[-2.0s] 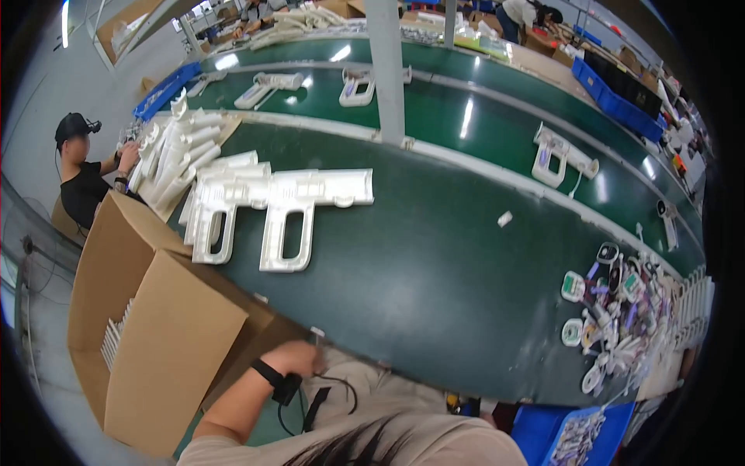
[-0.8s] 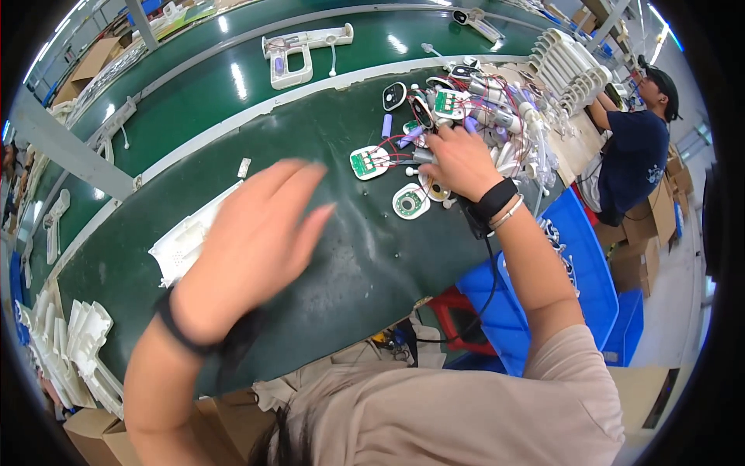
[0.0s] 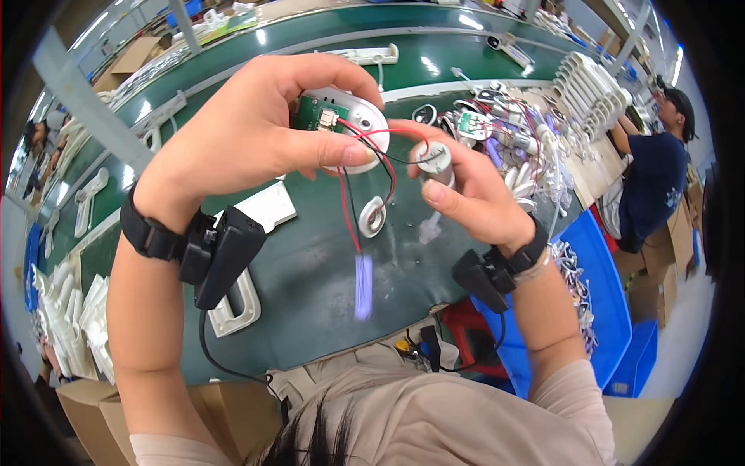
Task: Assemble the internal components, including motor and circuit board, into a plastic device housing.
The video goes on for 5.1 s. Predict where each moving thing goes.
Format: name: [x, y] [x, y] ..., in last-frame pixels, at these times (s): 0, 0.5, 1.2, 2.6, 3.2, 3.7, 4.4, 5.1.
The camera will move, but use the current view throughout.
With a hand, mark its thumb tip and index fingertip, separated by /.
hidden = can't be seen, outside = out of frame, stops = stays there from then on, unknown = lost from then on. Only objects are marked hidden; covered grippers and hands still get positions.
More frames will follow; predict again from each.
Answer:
wired motor, circuit board and battery assembly: [425, 161] [310, 198] [235, 259] [234, 245] [234, 246] [232, 245] [232, 244] [210, 258]
left hand: [360, 152]/[366, 102] [236, 190]/[245, 149] [169, 288]/[156, 254] [200, 251]/[188, 227] [204, 261]/[188, 233] [202, 268]/[187, 239] [192, 267]/[184, 240] [216, 281]/[209, 265]
right hand: [416, 186]/[401, 159] [303, 215]/[292, 198] [258, 268]/[217, 222] [249, 259]/[248, 238] [251, 251]/[252, 244] [250, 251]/[252, 246] [247, 253]/[248, 235] [222, 256]/[215, 249]

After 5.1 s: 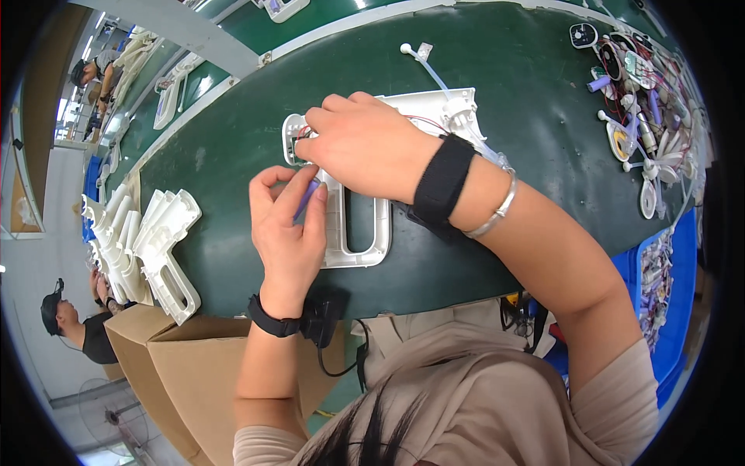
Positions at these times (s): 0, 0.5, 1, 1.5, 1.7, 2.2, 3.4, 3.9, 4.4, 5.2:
wired motor, circuit board and battery assembly: [314, 157] [318, 171] [326, 177] [326, 176] [324, 149] [362, 122] [390, 125] [449, 101] [337, 143] [447, 95]
left hand: [317, 191]/[309, 168] [323, 200]/[315, 193] [322, 211]/[319, 186] [318, 203]/[319, 178] [284, 160]/[272, 132] [301, 151]/[283, 123] [274, 142]/[256, 116] [444, 138]/[453, 104] [224, 101]/[256, 86] [434, 114]/[435, 58]
right hand: [330, 156]/[319, 146] [336, 157]/[337, 155] [337, 157]/[338, 151] [343, 163]/[343, 156] [353, 177]/[353, 170] [380, 181]/[370, 161] [426, 220]/[423, 196] [488, 162]/[498, 143] [472, 180]/[468, 152] [455, 100]/[455, 77]

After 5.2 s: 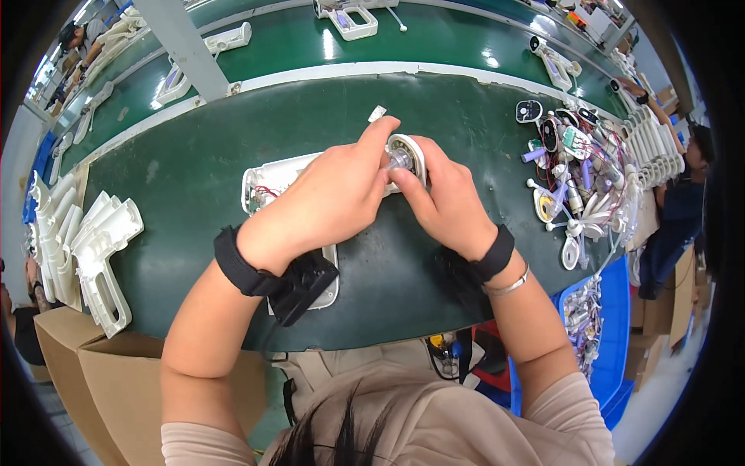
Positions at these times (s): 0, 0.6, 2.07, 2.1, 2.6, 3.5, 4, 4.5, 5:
white plastic gun-shaped housing half: [291, 181] [333, 212] [326, 220] [326, 220] [326, 220] [326, 220] [326, 220] [326, 220] [323, 213]
wired motor, circuit board and battery assembly: [396, 160] [336, 175] [333, 175] [333, 176] [384, 183] [331, 185] [334, 187] [327, 194] [327, 184]
left hand: [381, 174]/[392, 125] [321, 231]/[303, 165] [300, 173]/[294, 148] [316, 176]/[310, 153] [362, 179]/[351, 182] [305, 215]/[298, 185] [308, 217]/[305, 212] [283, 199]/[278, 170] [334, 307]/[297, 249]
right hand: [401, 165]/[406, 144] [417, 157]/[434, 165] [411, 161]/[406, 148] [412, 159]/[405, 148] [406, 181]/[389, 170] [360, 190]/[349, 177] [351, 190]/[348, 169] [361, 203]/[362, 186] [379, 213]/[364, 204]

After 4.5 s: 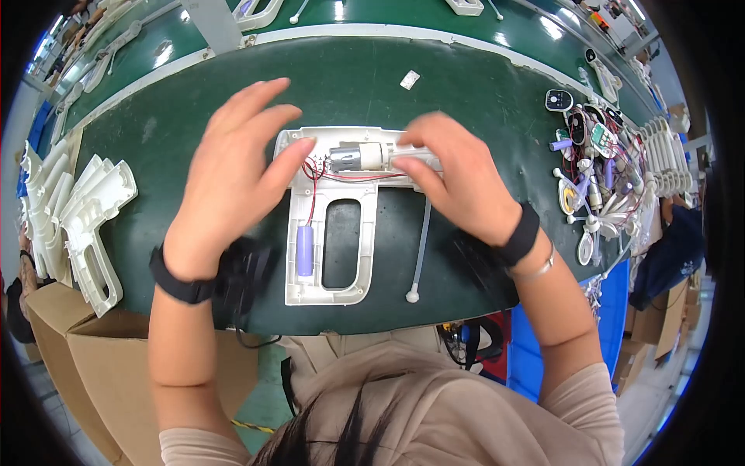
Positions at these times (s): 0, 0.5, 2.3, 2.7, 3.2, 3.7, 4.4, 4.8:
white plastic gun-shaped housing half: [347, 189] [347, 179] outside stops
wired motor, circuit board and battery assembly: [355, 157] [354, 147] outside stops
white plastic gun-shaped housing half: [92, 221] [92, 221] [92, 221] [89, 229] [100, 209] [315, 140] [320, 134] [331, 184]
wired motor, circuit board and battery assembly: hidden hidden hidden hidden hidden [643, 158] [625, 132] hidden
left hand: [303, 160]/[298, 127] [350, 285]/[315, 219] [367, 38]/[353, 8] [138, 204]/[101, 188] [116, 208]/[108, 200] [318, 169]/[294, 135] [305, 201]/[308, 142] [501, 177]/[540, 60]
right hand: [394, 171]/[396, 151] [408, 184]/[394, 172] [418, 178]/[421, 166] [437, 165]/[438, 155] [442, 149]/[441, 146] [494, 201]/[486, 183] [615, 140]/[623, 125] unknown

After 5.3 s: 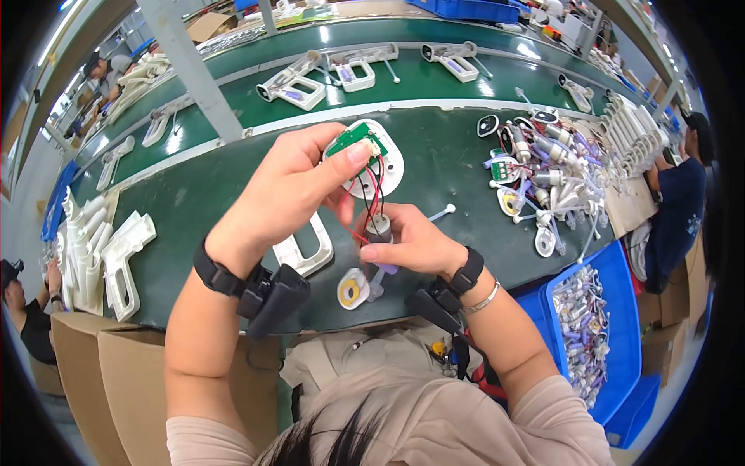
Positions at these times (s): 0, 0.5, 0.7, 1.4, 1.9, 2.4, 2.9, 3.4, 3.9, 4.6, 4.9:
wired motor, circuit board and battery assembly: [377, 227] [381, 229] [382, 210] [299, 171] [328, 199] [320, 198] [323, 199] [321, 202] [316, 206] [318, 198] [317, 193]
left hand: [370, 143]/[372, 167] [376, 151]/[373, 134] [353, 171]/[353, 142] [238, 206]/[235, 204] [263, 224]/[262, 205] [253, 226]/[252, 200] [271, 211]/[267, 189] [267, 214]/[264, 191] [263, 223]/[258, 198] [305, 248]/[313, 226] [278, 232]/[273, 210]
right hand: [358, 258]/[355, 237] [355, 262]/[354, 245] [354, 237]/[353, 185] [316, 169]/[312, 163] [343, 207]/[343, 196] [330, 209]/[332, 193] [340, 203]/[339, 198] [338, 205]/[338, 200] [335, 206]/[336, 202] [339, 201]/[338, 193] [339, 198]/[335, 190]

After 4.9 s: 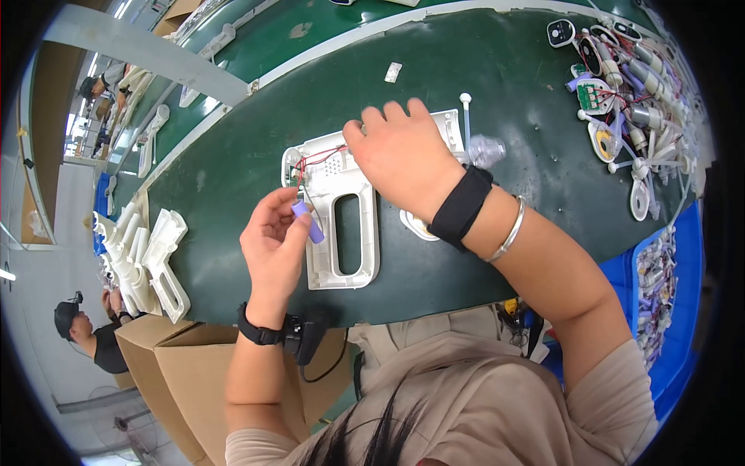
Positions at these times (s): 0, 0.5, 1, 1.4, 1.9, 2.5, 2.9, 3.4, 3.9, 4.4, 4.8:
wired motor, circuit board and battery assembly: [346, 149] [322, 183] [322, 183] [323, 195] [386, 154] [345, 174] [371, 163] [361, 160] [422, 161] [434, 133] [381, 157]
left hand: [303, 214]/[291, 186] [321, 237]/[321, 225] [322, 242]/[321, 222] [325, 247]/[320, 228] [330, 238]/[325, 219] [333, 236]/[333, 210] [322, 248]/[317, 208] [329, 141]/[325, 120] [423, 191]/[432, 142] [430, 151]/[427, 101] [356, 166]/[330, 113]
right hand: [376, 151]/[368, 140] [345, 192]/[346, 193] [340, 190]/[344, 192] [332, 205]/[328, 201] [334, 208]/[338, 203] [348, 202]/[350, 198] [524, 207]/[517, 190] [440, 243]/[448, 208] [470, 191]/[458, 135] [438, 142]/[436, 104] [442, 116]/[460, 98]

